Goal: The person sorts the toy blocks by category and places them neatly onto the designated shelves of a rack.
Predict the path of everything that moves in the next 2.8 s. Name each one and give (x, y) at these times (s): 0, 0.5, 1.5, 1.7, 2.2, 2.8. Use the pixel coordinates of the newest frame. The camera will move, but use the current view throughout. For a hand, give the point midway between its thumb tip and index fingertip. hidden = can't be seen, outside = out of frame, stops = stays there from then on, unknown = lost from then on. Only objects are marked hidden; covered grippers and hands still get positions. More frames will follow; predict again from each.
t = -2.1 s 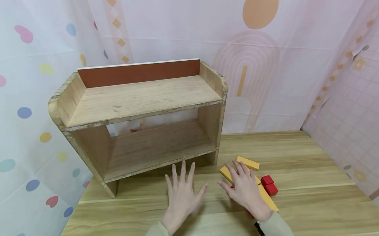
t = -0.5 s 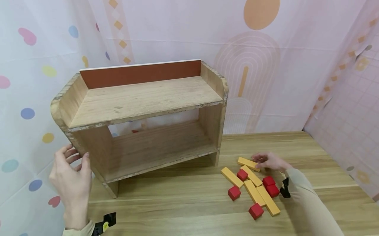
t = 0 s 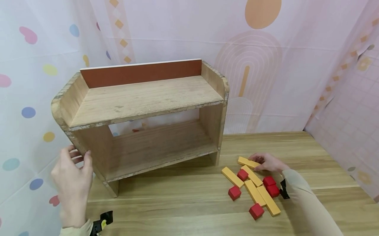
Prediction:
yellow rectangular block: (249, 163) (251, 160) (250, 136) (247, 130) (233, 113) (195, 103)
right hand: (241, 164) (243, 160) (243, 138) (241, 133) (228, 118) (192, 107)

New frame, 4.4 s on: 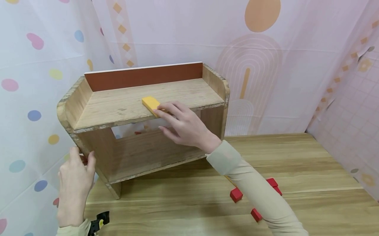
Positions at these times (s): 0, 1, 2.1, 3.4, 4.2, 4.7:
yellow rectangular block: (153, 106) (116, 106) stops
right hand: (149, 119) (108, 128) (132, 134) (226, 160) (237, 167) (239, 170)

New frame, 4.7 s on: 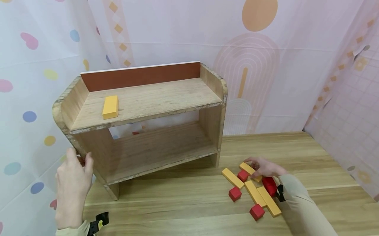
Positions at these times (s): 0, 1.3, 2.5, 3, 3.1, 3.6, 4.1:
yellow rectangular block: (251, 172) (247, 151) (222, 125) (203, 114) (198, 112) (183, 103) (180, 103)
right hand: (237, 169) (238, 152) (215, 126) (195, 115) (191, 112) (177, 105) (177, 105)

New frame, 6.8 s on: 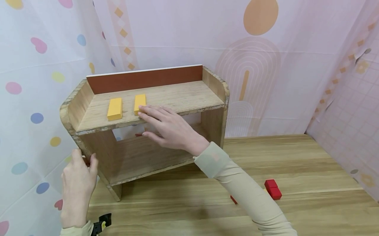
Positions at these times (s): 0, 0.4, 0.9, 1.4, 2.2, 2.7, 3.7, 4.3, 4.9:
yellow rectangular block: (233, 179) (233, 179) (233, 179) (233, 179) (233, 179) (234, 179) (233, 175) (235, 166) (237, 155)
right hand: (133, 124) (139, 125) (166, 137) (198, 150) (224, 171) (223, 175) (224, 174) (227, 166) (228, 155)

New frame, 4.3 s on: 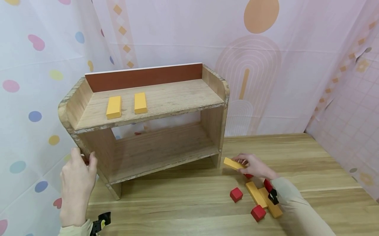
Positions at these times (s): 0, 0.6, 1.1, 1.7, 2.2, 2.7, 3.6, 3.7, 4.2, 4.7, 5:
yellow rectangular block: (235, 165) (237, 153) (233, 146) (220, 132) (205, 121) (194, 110) (179, 105) (179, 105) (168, 104) (164, 102) (160, 100)
right hand: (226, 165) (228, 153) (225, 145) (213, 132) (198, 122) (187, 110) (178, 109) (179, 109) (166, 114) (160, 116) (155, 116)

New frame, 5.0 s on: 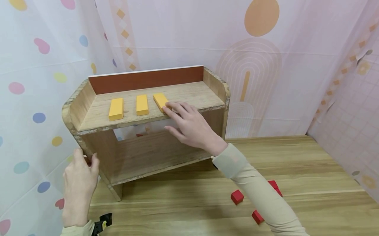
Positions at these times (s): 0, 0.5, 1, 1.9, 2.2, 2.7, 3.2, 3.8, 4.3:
yellow rectangular block: (256, 197) (256, 197) (256, 197) (256, 197) (256, 197) (256, 197) (256, 197) (257, 197) (251, 191)
right hand: (156, 118) (152, 117) (153, 118) (194, 138) (212, 149) (232, 170) (237, 181) (240, 186) (240, 181)

